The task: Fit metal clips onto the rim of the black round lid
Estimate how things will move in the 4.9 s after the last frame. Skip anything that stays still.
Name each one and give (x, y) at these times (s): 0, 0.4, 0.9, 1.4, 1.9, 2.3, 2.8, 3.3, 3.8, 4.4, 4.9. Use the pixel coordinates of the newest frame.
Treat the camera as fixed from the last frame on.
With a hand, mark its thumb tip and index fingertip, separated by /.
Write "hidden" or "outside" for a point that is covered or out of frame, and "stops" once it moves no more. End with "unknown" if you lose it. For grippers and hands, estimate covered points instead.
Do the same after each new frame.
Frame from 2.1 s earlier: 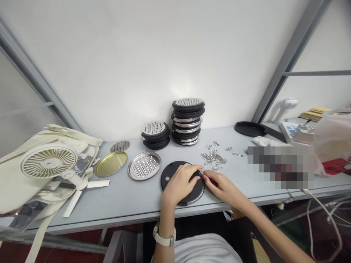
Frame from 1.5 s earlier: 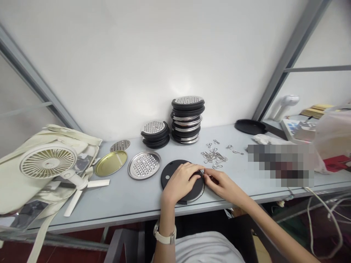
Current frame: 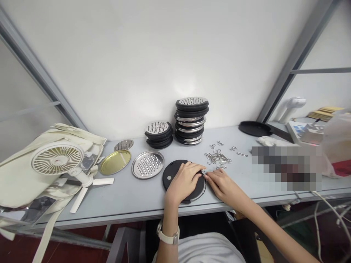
right hand: (206, 177)/(208, 185) (207, 176)/(209, 185) (206, 177)/(210, 187) (207, 178)/(213, 186) (207, 176)/(209, 184) (209, 173)/(212, 186) (208, 177)/(212, 186) (208, 176)/(210, 186) (208, 176)/(210, 186) (208, 179)/(211, 187) (208, 178)/(215, 187)

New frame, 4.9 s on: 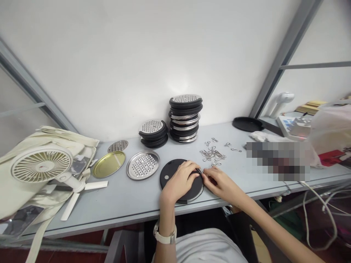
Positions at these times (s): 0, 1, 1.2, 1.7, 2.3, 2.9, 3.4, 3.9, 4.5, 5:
left hand: (198, 173)/(204, 171) (198, 173)/(204, 171) (198, 173)/(206, 172) (197, 174)/(205, 165) (197, 174)/(206, 169) (198, 174)/(206, 170) (198, 173)/(207, 169) (198, 173)/(204, 163) (198, 172)/(206, 168) (198, 172)/(208, 168)
right hand: (203, 175)/(210, 184) (203, 174)/(199, 177) (203, 174)/(198, 176) (203, 174)/(201, 180) (202, 175)/(203, 182) (203, 175)/(204, 182) (206, 173)/(212, 181) (202, 174)/(205, 182) (202, 174)/(203, 181) (202, 174)/(200, 180)

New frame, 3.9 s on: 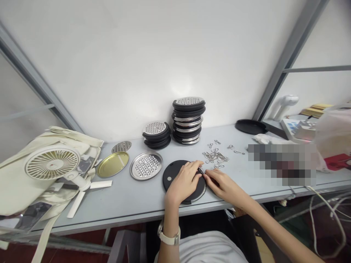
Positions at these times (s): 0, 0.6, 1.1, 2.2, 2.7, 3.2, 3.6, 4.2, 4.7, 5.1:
left hand: (201, 174)/(207, 165) (201, 174)/(210, 170) (201, 174)/(211, 170) (201, 175)/(211, 170) (202, 175)/(211, 169) (202, 175)/(211, 169) (202, 175)/(211, 169) (202, 175)/(211, 172) stops

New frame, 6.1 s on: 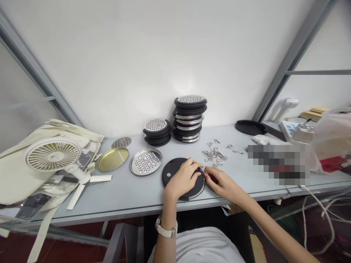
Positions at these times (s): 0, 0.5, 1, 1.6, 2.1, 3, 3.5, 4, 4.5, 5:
right hand: (205, 175)/(209, 182) (205, 174)/(209, 181) (204, 174)/(209, 181) (203, 174)/(209, 180) (203, 175)/(208, 179) (206, 169)/(209, 171) (205, 170)/(204, 170) (205, 172)/(207, 173) (205, 171)/(205, 175) (205, 173)/(208, 178)

